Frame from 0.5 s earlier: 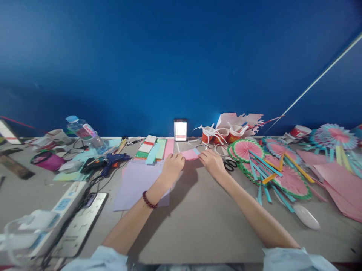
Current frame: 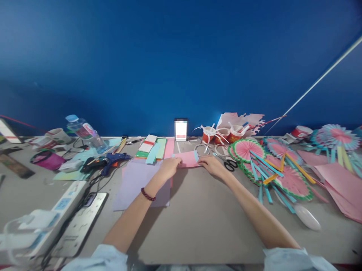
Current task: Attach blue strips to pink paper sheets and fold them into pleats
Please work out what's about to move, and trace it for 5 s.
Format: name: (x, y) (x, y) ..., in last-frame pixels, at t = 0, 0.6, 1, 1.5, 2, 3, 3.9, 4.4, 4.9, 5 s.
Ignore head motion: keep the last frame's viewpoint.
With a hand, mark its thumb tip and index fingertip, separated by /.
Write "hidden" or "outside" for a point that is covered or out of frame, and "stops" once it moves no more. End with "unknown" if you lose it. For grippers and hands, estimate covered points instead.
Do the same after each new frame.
pink paper sheet with blue strip: (188, 160) (197, 162) (197, 165) (196, 174) (198, 177) (202, 186) (200, 184) (199, 185) (197, 188) (197, 189)
left hand: (176, 164)/(181, 165) (194, 169)/(195, 164) (195, 165)/(197, 158) (195, 159)/(194, 156) (199, 164)/(199, 159) (201, 164)/(199, 162) (201, 165)/(199, 166) (201, 166)/(201, 164) stops
right hand: (200, 163)/(197, 165) (198, 162)/(197, 163) (198, 158)/(196, 157) (201, 160)/(199, 153) (202, 159)/(202, 155) (202, 160)/(200, 158) (201, 162)/(200, 162) (204, 158)/(203, 159) (200, 164)/(198, 156) (201, 163)/(199, 163)

